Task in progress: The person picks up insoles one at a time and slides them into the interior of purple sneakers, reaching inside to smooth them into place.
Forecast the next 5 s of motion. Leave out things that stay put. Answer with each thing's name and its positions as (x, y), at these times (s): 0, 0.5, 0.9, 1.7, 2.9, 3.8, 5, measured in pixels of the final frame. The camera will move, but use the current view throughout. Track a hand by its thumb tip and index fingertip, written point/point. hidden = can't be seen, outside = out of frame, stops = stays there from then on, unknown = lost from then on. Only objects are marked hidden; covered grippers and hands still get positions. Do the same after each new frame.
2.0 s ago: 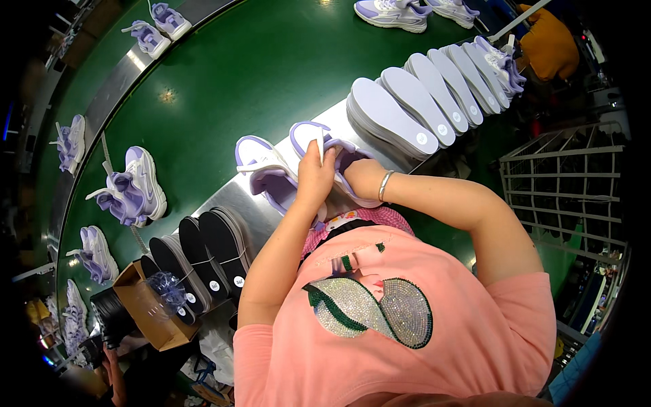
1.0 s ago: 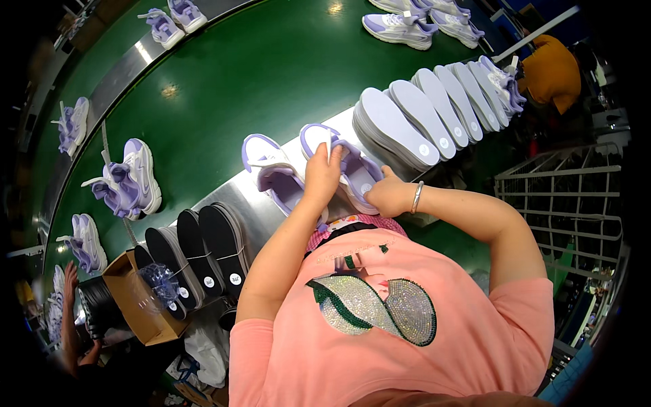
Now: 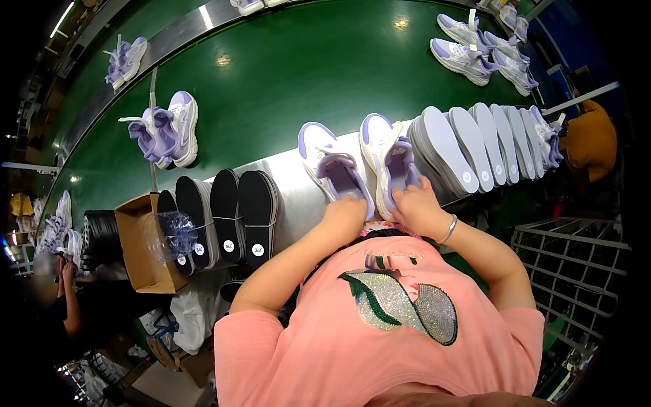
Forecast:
white and purple sneaker: (334, 168) (341, 164) (335, 161) (329, 158) (335, 140) (272, 66) (272, 66)
white and purple sneaker: (391, 163) (395, 151) (395, 151) (395, 151) (392, 150) (315, 65) (315, 65)
white and purple sneaker: (463, 61) (463, 61) (463, 61) (463, 61) (463, 61) (459, 46) (441, 27)
white and purple sneaker: (466, 34) (466, 34) (466, 34) (466, 34) (466, 34) (464, 17) (448, 4)
left hand: (361, 223)/(358, 212) (336, 150)/(335, 145) (343, 174)/(336, 153) (331, 173)/(329, 153) (411, 173)/(390, 127) (361, 143)/(354, 125) (373, 161)/(366, 149)
right hand: (397, 209)/(399, 200) (375, 219)/(367, 207) (354, 206)/(353, 202) (339, 192)/(344, 193) (428, 183)/(427, 175) (494, 51)/(495, 43) (459, 21)/(460, 19)

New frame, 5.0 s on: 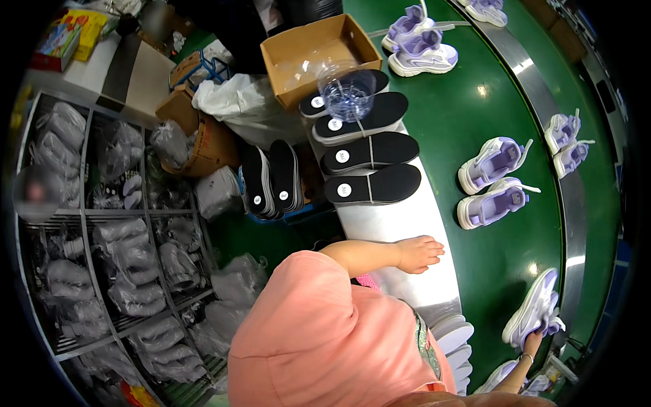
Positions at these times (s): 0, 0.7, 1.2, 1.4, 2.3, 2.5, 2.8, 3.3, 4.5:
white and purple sneaker: (529, 309) (413, 295) (425, 276) stops
white and purple sneaker: (548, 313) (454, 312) (451, 320) stops
stack of black insoles: (256, 181) (256, 181) (256, 181) (250, 182) (213, 201) (181, 237) (194, 240) (208, 229) (168, 204)
stack of black insoles: (285, 176) (285, 176) (285, 176) (285, 176) (213, 192) (178, 223) (181, 225) (203, 219) (169, 212)
left hand: (426, 267)/(437, 260) (270, 226)/(266, 209) (222, 202)/(228, 204) (227, 190)/(235, 193) (198, 214)/(213, 209) (175, 243)/(192, 238) (192, 244)/(202, 243) (206, 233)/(212, 230) (198, 186)/(208, 187)
right hand: (536, 325)/(537, 325) (400, 323)/(408, 334) (266, 252)/(277, 241) (266, 196)/(286, 196) (211, 212)/(220, 201) (183, 237)/(197, 218) (190, 231)/(204, 224) (210, 221)/(215, 215) (245, 261)/(249, 262)

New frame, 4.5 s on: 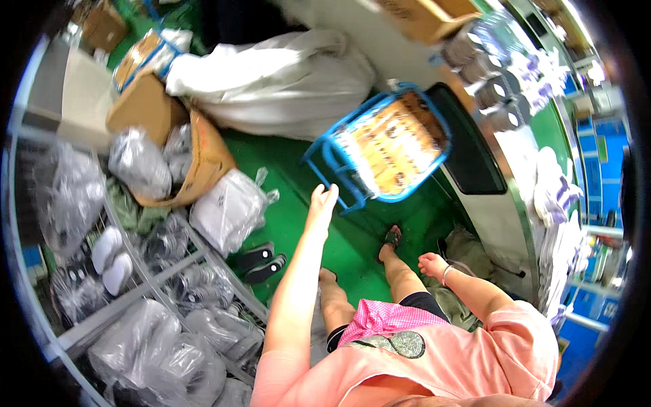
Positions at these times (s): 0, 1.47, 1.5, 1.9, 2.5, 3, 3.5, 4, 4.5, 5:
light gray insole: hidden (560, 214) (560, 214) (560, 214) (560, 214) (560, 214) (560, 214) (560, 205) (566, 200) (562, 189)
left hand: (330, 189)/(323, 188) (549, 174)/(549, 146) unknown
right hand: (419, 261)/(416, 261) (481, 266)/(473, 266) (481, 264)/(473, 264) (491, 247)/(484, 247) (495, 253)/(488, 255) (486, 266)/(480, 268) (579, 219)/(575, 216) (573, 201)/(575, 204) (581, 189)/(580, 189) (580, 193)/(579, 194)

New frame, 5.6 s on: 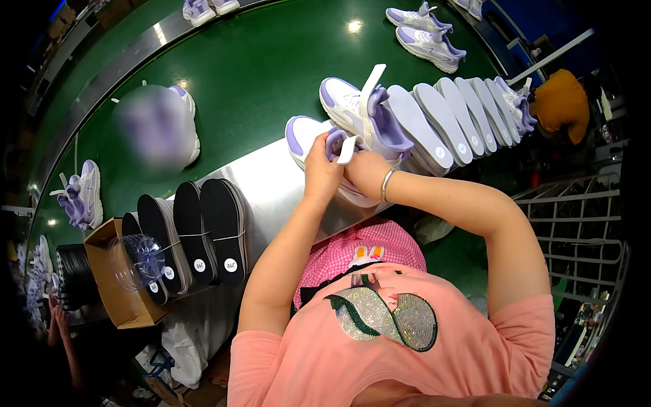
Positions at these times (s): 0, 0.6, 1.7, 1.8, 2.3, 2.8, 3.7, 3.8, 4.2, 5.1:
white and purple sneaker: (328, 158) (330, 159) (325, 175) (322, 177) (275, 172) stops
white and purple sneaker: (365, 120) (365, 120) (365, 120) (360, 121) (356, 142) (356, 143) (355, 163) stops
light gray insole: hidden hidden (335, 199) (333, 201) (280, 189) (275, 187) stops
light gray insole: (442, 123) (442, 123) (442, 123) (442, 123) (442, 123) (436, 118) (400, 175) (388, 170) (385, 168) (378, 165)
left hand: (341, 157)/(333, 133) (340, 145)/(335, 134) (324, 169)/(313, 152) (321, 173)/(310, 156) (259, 157)/(243, 133) (380, 126)/(363, 103) (355, 143)/(348, 139) (354, 142)/(348, 138) (359, 143)/(353, 138) (355, 140)/(349, 136)
right hand: (350, 179)/(351, 176) (349, 178)/(348, 171) (380, 164)/(375, 154) (396, 156)/(393, 144) (397, 170)/(392, 155) (442, 128)/(452, 115) (428, 186)/(431, 180) (423, 187)/(426, 181) (379, 177)/(385, 174) (402, 190)/(402, 186)

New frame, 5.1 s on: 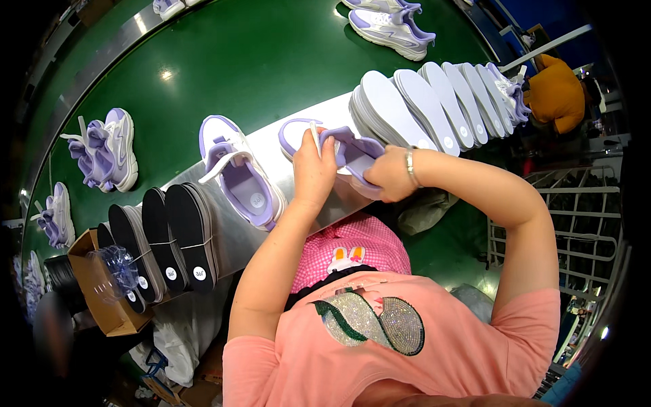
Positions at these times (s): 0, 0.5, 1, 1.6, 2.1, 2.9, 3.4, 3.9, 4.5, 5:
white and purple sneaker: (336, 156) (338, 163) (335, 157) (337, 154) (337, 155) (339, 158) (332, 173) (333, 162) (335, 164) (338, 170)
light gray insole: (360, 163) (357, 175) (357, 165) hidden hidden (362, 169) hidden hidden hidden (358, 184)
left hand: (332, 139)/(326, 134) (317, 158)/(313, 152) (327, 148)/(320, 145) (332, 141)/(325, 138) (332, 143)/(325, 139) (326, 150)/(320, 146) (315, 178)/(310, 173) (324, 155)/(319, 151) (325, 151)/(319, 150) (315, 143)/(321, 151)
right hand: (385, 193)/(386, 188) (388, 161)/(365, 139) (378, 192)/(371, 182) (358, 180)/(366, 177) (357, 182)/(370, 179) (396, 204)/(382, 190) (380, 210)/(369, 200) (368, 194)/(368, 192) (363, 193)/(369, 190) (392, 212)/(380, 205)

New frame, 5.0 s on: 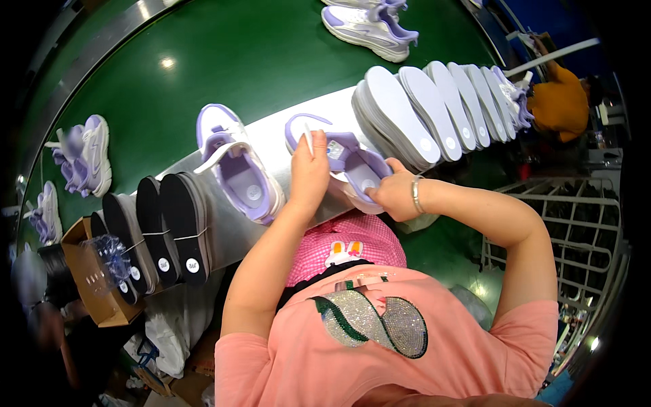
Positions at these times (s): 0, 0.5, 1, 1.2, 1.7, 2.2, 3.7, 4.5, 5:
white and purple sneaker: (239, 164) (239, 152) (174, 81) (155, 87) stops
white and purple sneaker: (339, 162) (309, 142) (230, 79) (195, 66) stops
white and purple sneaker: (368, 33) (368, 33) (368, 33) (374, 21) (370, 26) (271, 102) (299, 159) (290, 158) (297, 156)
white and purple sneaker: (364, 3) (364, 3) (364, 3) (364, 3) outside (298, 45) (335, 117) stops
light gray insole: (360, 177) (318, 163) hidden hidden hidden hidden hidden hidden hidden
left hand: (320, 132)/(324, 141) (289, 185)/(257, 172) (200, 73)/(182, 70) (217, 59)/(201, 47) (295, 135)/(287, 117) (298, 130)/(255, 107) (311, 145)/(308, 141) (309, 179)/(302, 153) (297, 162)/(295, 139)
right hand: (392, 208)/(380, 199) (323, 209)/(324, 199) (376, 88)/(371, 66) (410, 31)/(407, 21) (398, 7)/(396, 5) (328, 70)/(335, 69) (338, 201)/(340, 192) (326, 206)/(324, 198) (327, 193)/(316, 188)

